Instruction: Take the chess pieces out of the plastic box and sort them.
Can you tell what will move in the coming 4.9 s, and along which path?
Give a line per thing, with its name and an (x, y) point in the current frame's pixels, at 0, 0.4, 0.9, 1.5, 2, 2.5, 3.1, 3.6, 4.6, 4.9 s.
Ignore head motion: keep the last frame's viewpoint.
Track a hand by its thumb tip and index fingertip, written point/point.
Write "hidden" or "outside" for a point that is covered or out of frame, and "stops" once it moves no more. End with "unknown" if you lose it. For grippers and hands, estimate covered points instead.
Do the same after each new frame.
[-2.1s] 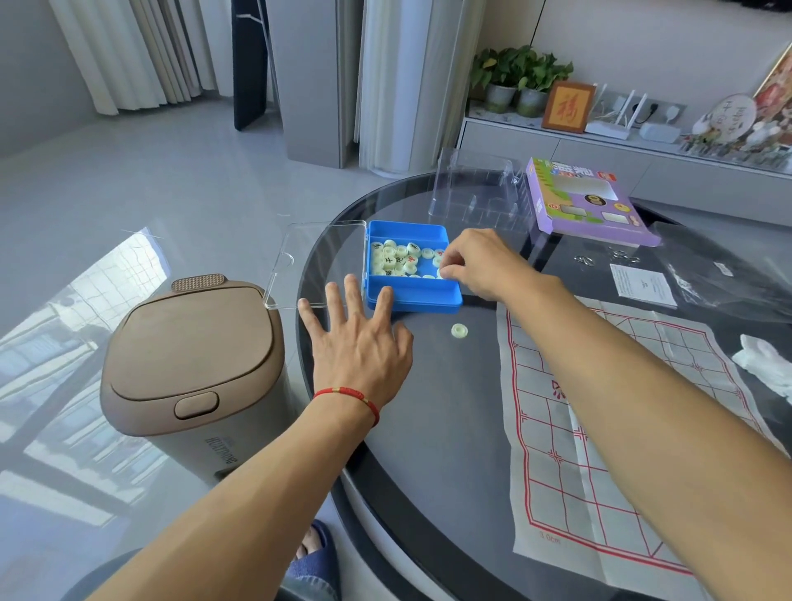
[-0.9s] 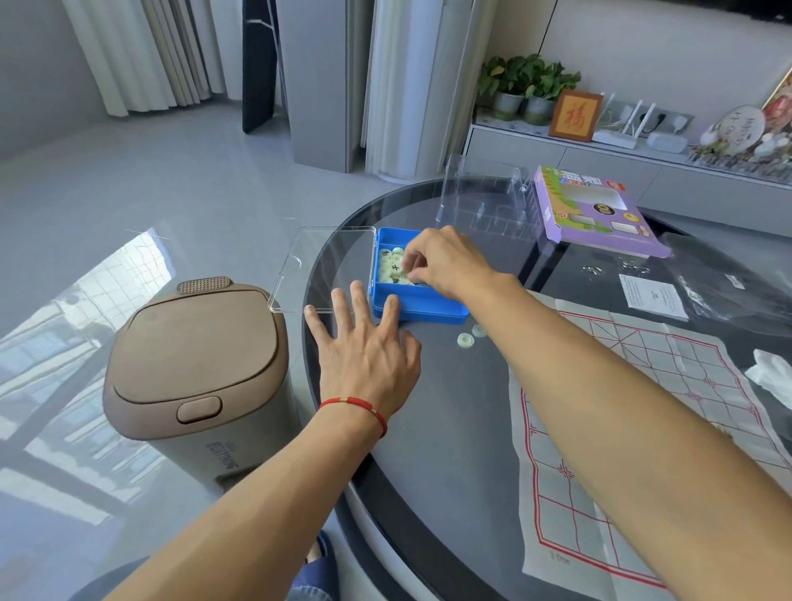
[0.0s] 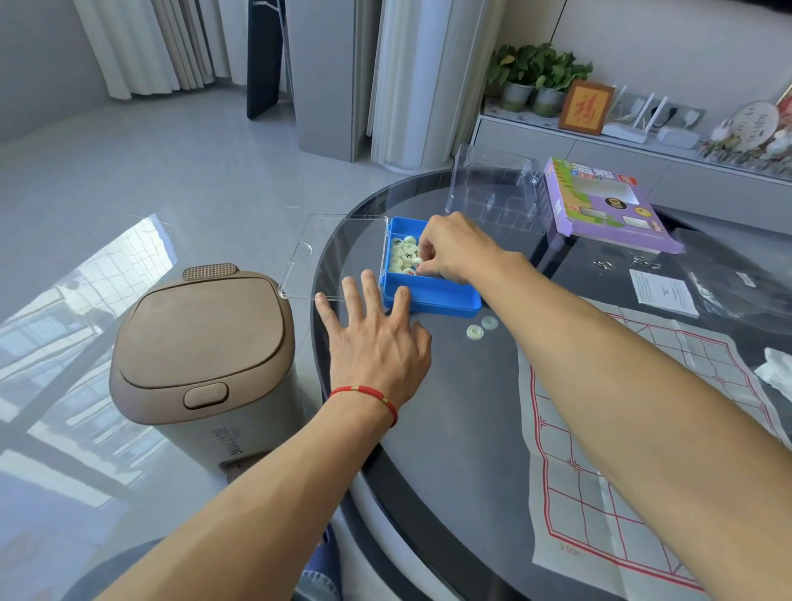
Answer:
pale round chess piece: (418, 264) (461, 249) (481, 301) stops
pale round chess piece: hidden hidden hidden hidden (446, 265) (443, 271) (437, 256) (484, 283) (489, 292) (489, 292)
right hand: (419, 269)/(426, 266) (471, 255)/(466, 251) (499, 297)/(493, 304) (458, 280)/(456, 271) (450, 271)/(440, 260) (451, 278)/(437, 269) (445, 252)/(456, 260) (490, 281)/(488, 285) (463, 246)/(456, 248) (450, 264)/(443, 264)

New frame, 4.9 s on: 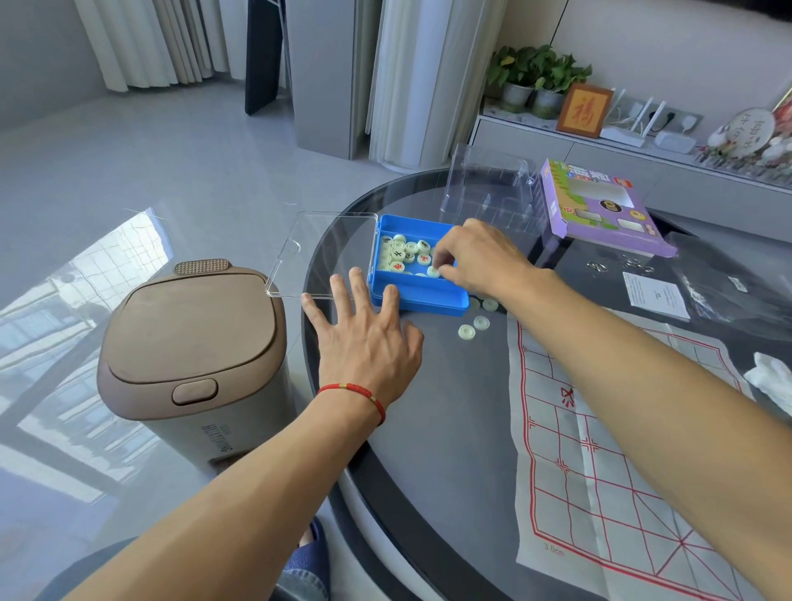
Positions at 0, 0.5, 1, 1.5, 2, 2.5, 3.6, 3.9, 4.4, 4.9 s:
pale round chess piece: (434, 270) (433, 272) (480, 258) (483, 266) (485, 273) (487, 280) stops
pale round chess piece: hidden hidden (437, 253) (435, 251) (432, 258) (464, 225) (477, 260) (477, 263) (477, 266) (477, 270)
pale round chess piece: hidden hidden hidden hidden hidden (426, 260) (426, 260) (426, 260) (426, 268) (451, 233)
right hand: (443, 263)/(436, 263) (443, 276)/(435, 271) (477, 262)/(490, 260) (441, 249)/(432, 244) (434, 265)/(430, 245) (462, 232)/(462, 225) (490, 253)/(474, 251) (478, 232)/(466, 235) (430, 269)/(430, 254) (452, 236)/(456, 234)

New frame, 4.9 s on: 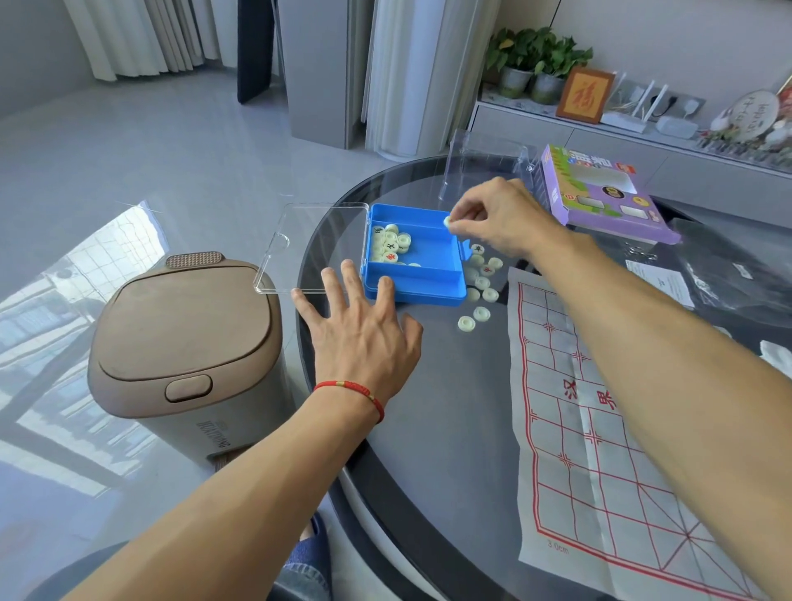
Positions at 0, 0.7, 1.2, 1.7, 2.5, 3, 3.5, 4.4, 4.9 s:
pale round chess piece: (449, 222) (488, 252) (488, 252) (488, 252) (488, 252) (488, 252) hidden hidden hidden
pale round chess piece: hidden hidden (418, 246) (419, 253) (502, 246) (509, 257) hidden hidden hidden
pale round chess piece: hidden hidden hidden (404, 238) (404, 238) (404, 238) (404, 238) (413, 244) (430, 211)
right hand: (451, 225)/(455, 223) (488, 227)/(482, 235) (423, 245)/(421, 244) (420, 251)/(417, 235) (500, 249)/(505, 247) (521, 242)/(497, 246) (432, 226)/(420, 225) (414, 244)/(411, 234) (434, 215)/(434, 215)

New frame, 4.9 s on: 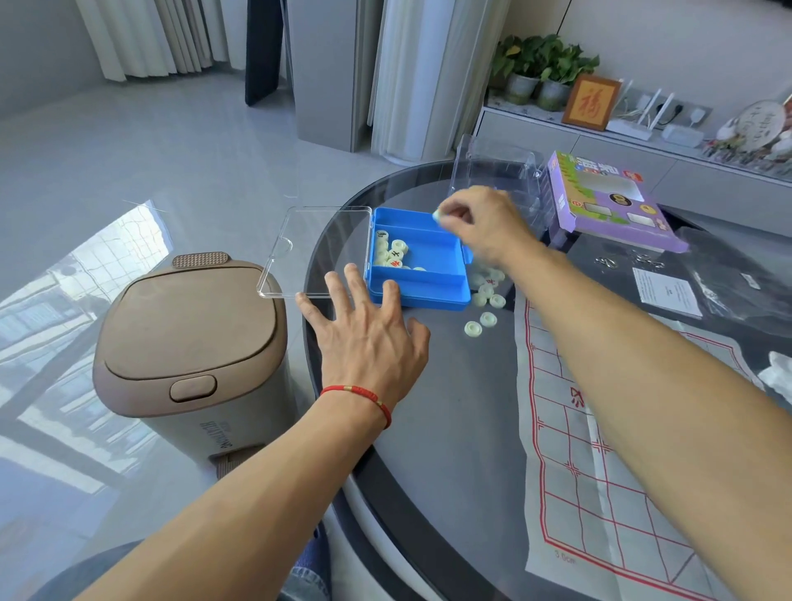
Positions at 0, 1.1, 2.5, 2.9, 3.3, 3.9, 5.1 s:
pale round chess piece: (438, 216) hidden (481, 246) hidden hidden hidden hidden
pale round chess piece: hidden (398, 248) (501, 249) hidden hidden hidden hidden
pale round chess piece: hidden hidden (419, 269) (419, 269) (407, 264) (421, 238) (475, 245)
right hand: (442, 219)/(441, 219) (407, 248)/(393, 236) (504, 237)/(494, 235) (428, 251)/(425, 248) (412, 265)/(410, 264) (425, 242)/(423, 237) (415, 243)/(416, 241)

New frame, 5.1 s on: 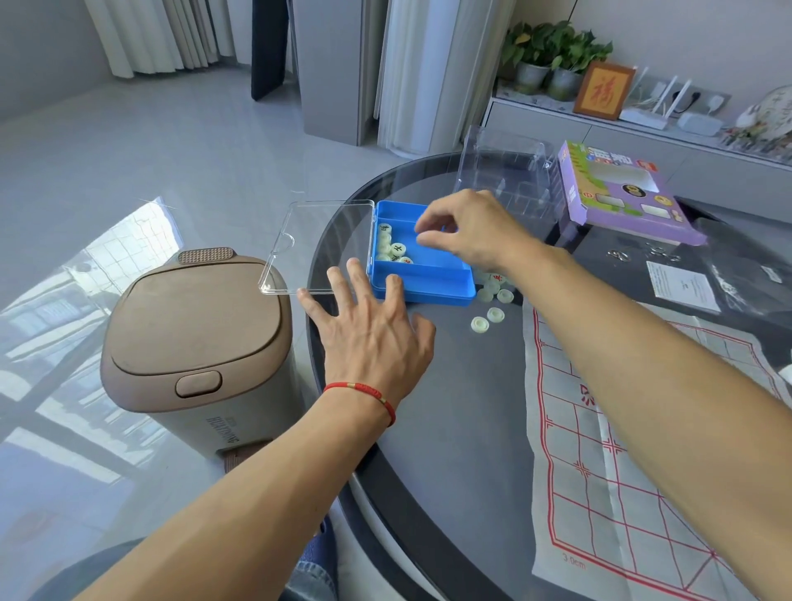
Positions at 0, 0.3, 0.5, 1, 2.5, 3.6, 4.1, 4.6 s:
pale round chess piece: (397, 249) (397, 249) (397, 249) (399, 247) (388, 256) (443, 254) (469, 353) (481, 342)
left hand: (415, 312)/(388, 286) (414, 313)/(387, 290) (415, 313)/(387, 286) (416, 312)/(386, 286) (410, 313)/(369, 289) stops
right hand: (421, 236)/(421, 235) (401, 243)/(400, 241) (414, 247)/(411, 242) (400, 245)/(404, 241) (389, 259)/(389, 255) (441, 258)/(451, 251) (478, 363)/(482, 362) (463, 293)/(462, 299)

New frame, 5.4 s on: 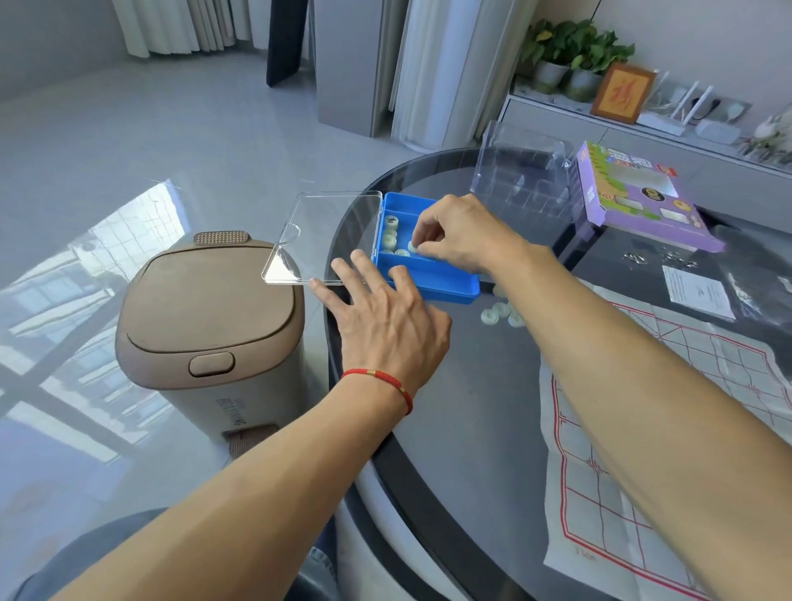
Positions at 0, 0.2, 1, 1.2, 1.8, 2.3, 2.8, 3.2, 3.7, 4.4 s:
pale round chess piece: (412, 247) (410, 250) (437, 226) (527, 215) (528, 247) hidden hidden hidden hidden hidden
pale round chess piece: hidden hidden hidden hidden (393, 235) (405, 243) (403, 238) (413, 245) (552, 243) hidden
right hand: (423, 245)/(419, 247) (415, 252)/(404, 248) (441, 229)/(441, 224) (527, 220)/(528, 215) (549, 230)/(533, 241) (421, 238)/(401, 239) (407, 245)/(402, 237) (411, 247)/(412, 235) (549, 242)/(553, 246) (476, 203)/(467, 208)

